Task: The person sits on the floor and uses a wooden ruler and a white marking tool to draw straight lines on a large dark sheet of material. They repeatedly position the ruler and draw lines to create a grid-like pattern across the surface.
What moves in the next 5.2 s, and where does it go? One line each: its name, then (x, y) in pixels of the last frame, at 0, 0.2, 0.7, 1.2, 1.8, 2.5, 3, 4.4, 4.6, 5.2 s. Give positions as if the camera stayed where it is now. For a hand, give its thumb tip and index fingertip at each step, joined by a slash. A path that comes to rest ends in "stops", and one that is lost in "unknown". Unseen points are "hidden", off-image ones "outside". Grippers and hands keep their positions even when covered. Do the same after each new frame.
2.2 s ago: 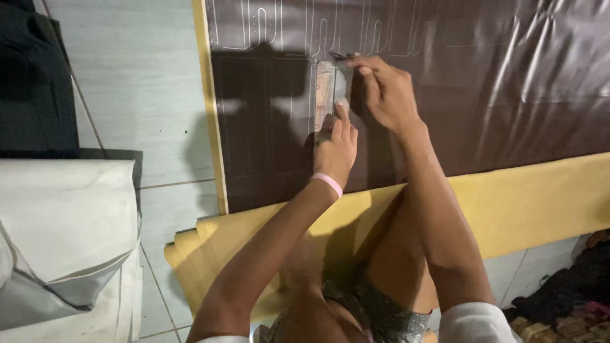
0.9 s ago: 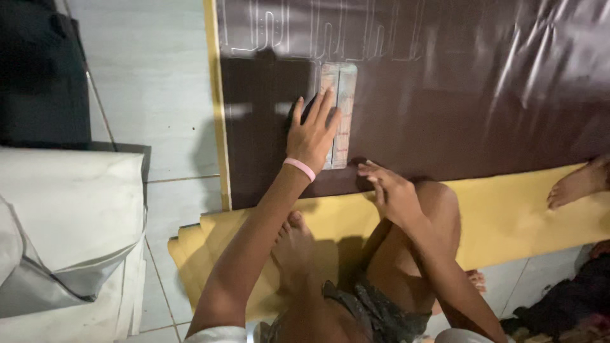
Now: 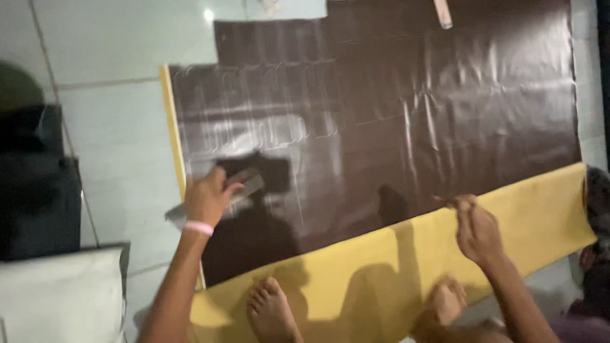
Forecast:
slotted rectangular wooden ruler template: (217, 198) (259, 183) (338, 187) (315, 173) (311, 176) (312, 178) (311, 176) (317, 158) (317, 157) (323, 157)
thin marking pen: (450, 200) (435, 205) hidden hidden hidden hidden (307, 211) (332, 202) (348, 190) (341, 198)
left hand: (242, 188)/(225, 172) (249, 171)/(241, 156) (307, 201)/(298, 169) (307, 208)/(301, 167) (303, 209)/(298, 169) (315, 203)/(317, 180) (309, 207)/(317, 181) (317, 192)/(325, 155) (317, 192)/(325, 155) (323, 193)/(311, 151)
right hand: (461, 202)/(448, 203) (442, 204)/(435, 205) (334, 225)/(355, 185) (328, 211)/(329, 172) (323, 215)/(327, 176) (343, 171)/(348, 158) (315, 210)/(307, 210) (345, 211)/(335, 207) (360, 193)/(349, 192) (349, 207)/(342, 202)

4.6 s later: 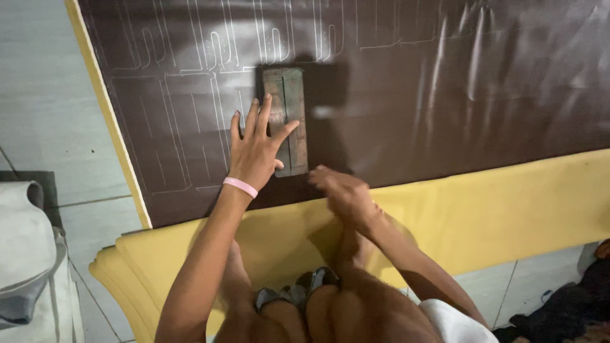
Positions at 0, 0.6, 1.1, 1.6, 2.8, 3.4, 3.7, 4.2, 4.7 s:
slotted rectangular wooden ruler template: (286, 122) (293, 124) (334, 119) (334, 118) (319, 114) (326, 118) (321, 118) stops
thin marking pen: (315, 174) (305, 184) hidden hidden hidden (364, 68) (362, 111) (360, 171) hidden
left hand: (281, 167)/(295, 122) (287, 170)/(277, 113) (323, 167)/(319, 105) (320, 163)/(320, 112) (327, 178)/(331, 158) (331, 143)/(338, 122) (317, 143)/(333, 122) (320, 164)/(334, 125) (317, 167)/(309, 106)
right hand: (330, 181)/(315, 178) (313, 197)/(304, 190) (342, 172)/(359, 134) (340, 170)/(355, 134) (328, 158)/(322, 154) (382, 79)/(366, 66) (359, 158)/(348, 134) (367, 185)/(361, 174) (340, 171)/(332, 160)

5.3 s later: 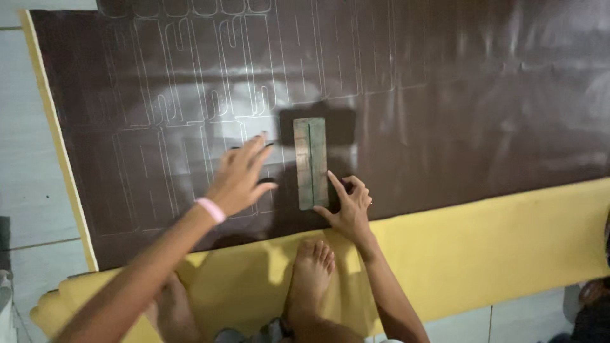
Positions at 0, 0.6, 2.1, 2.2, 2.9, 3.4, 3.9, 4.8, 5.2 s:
slotted rectangular wooden ruler template: (311, 164) (305, 159) (312, 157) (309, 156) (306, 153) (309, 154) (330, 152) (340, 148) (342, 148)
thin marking pen: hidden hidden (306, 109) (307, 123) (313, 205) (341, 190) (366, 176) hidden hidden
left hand: (277, 187)/(270, 144) (265, 194)/(262, 163) (305, 197)/(326, 171) (333, 163)/(313, 137) (300, 195)/(314, 155) (299, 198)/(297, 143) (326, 197)/(322, 140) (328, 186)/(327, 142) (329, 186)/(330, 141)
right hand: (317, 214)/(331, 179) (309, 210)/(322, 174) (321, 117)/(308, 109) (337, 119)/(324, 108) (328, 212)/(315, 208) (327, 160)/(318, 148) (360, 183)/(365, 170) (346, 200)/(361, 165) (346, 200)/(361, 165)

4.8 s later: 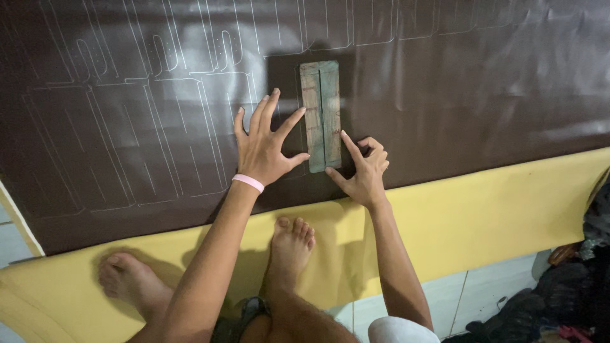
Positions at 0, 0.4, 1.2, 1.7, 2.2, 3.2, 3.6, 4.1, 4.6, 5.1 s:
slotted rectangular wooden ruler template: (321, 116) (323, 116) (325, 118) (321, 120) (320, 117) (335, 119) (356, 116) (363, 113) stops
thin marking pen: hidden hidden (317, 170) hidden hidden hidden (395, 158) hidden hidden hidden
left hand: (307, 160)/(304, 109) (308, 160)/(308, 108) (320, 164)/(334, 137) (315, 166)/(340, 139) (331, 142)/(331, 121) (329, 166)/(321, 104) (353, 165)/(349, 99) (350, 156)/(345, 101) (349, 156)/(347, 101) (353, 161)/(350, 103)
right hand: (328, 174)/(344, 135) (328, 174)/(344, 135) (331, 180)/(319, 174) (328, 88)/(313, 82) (361, 119)/(350, 100) (356, 137)/(346, 119) (405, 149)/(399, 151) (359, 168)/(383, 128) stops

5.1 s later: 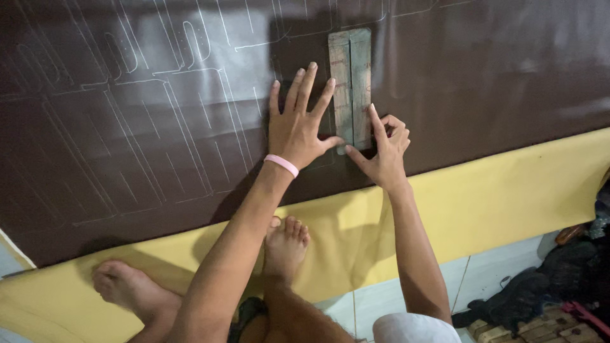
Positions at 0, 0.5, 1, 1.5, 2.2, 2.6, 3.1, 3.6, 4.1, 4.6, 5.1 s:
slotted rectangular wooden ruler template: (351, 91) (352, 91) (351, 94) (348, 96) (343, 95) (343, 95) (351, 97) (327, 103) outside stops
thin marking pen: hidden hidden hidden (341, 157) (386, 45) (368, 167) (379, 166) (387, 166) (361, 172) (334, 178) (510, 168)
left hand: (342, 145)/(336, 80) (341, 141)/(349, 92) (349, 138)/(359, 109) (340, 144)/(358, 117) (353, 123)/(357, 98) (341, 117)/(345, 99) (343, 143)/(340, 85) (319, 133)/(341, 120) (10, 192)/outside (207, 188)/(198, 175) (282, 127)/(272, 102)
right hand: (347, 153)/(371, 108) (348, 153)/(374, 108) (402, 118)/(412, 101) (359, 177)/(339, 159) (402, 50)/(392, 46) (383, 179)/(371, 172) (386, 102)/(377, 91) (395, 182)/(393, 180) (375, 204)/(381, 202) (284, 187)/(282, 164) (481, 143)/(504, 129)

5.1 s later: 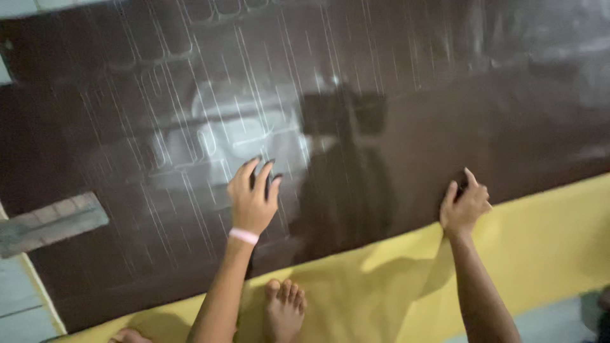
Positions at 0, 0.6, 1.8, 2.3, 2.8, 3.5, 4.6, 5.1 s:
thin marking pen: (486, 204) hidden hidden hidden (416, 191) hidden (396, 139) (396, 138)
pink template strip with a U-shaped notch: hidden outside (284, 116) (331, 142) (331, 142) (372, 163) (345, 125) (342, 123)
left hand: (279, 181)/(270, 164) outside (259, 131)/(268, 125) (308, 165)/(299, 147) (383, 209)/(378, 201) (391, 238)/(384, 233) (333, 159)/(326, 120) (333, 160)/(330, 119)
right hand: (455, 184)/(471, 172) (415, 202)/(428, 196) (406, 178)/(419, 163) (401, 175)/(415, 162) (382, 174)/(398, 159) (370, 192)/(378, 158) (343, 166)/(348, 129) (341, 166)/(346, 130)

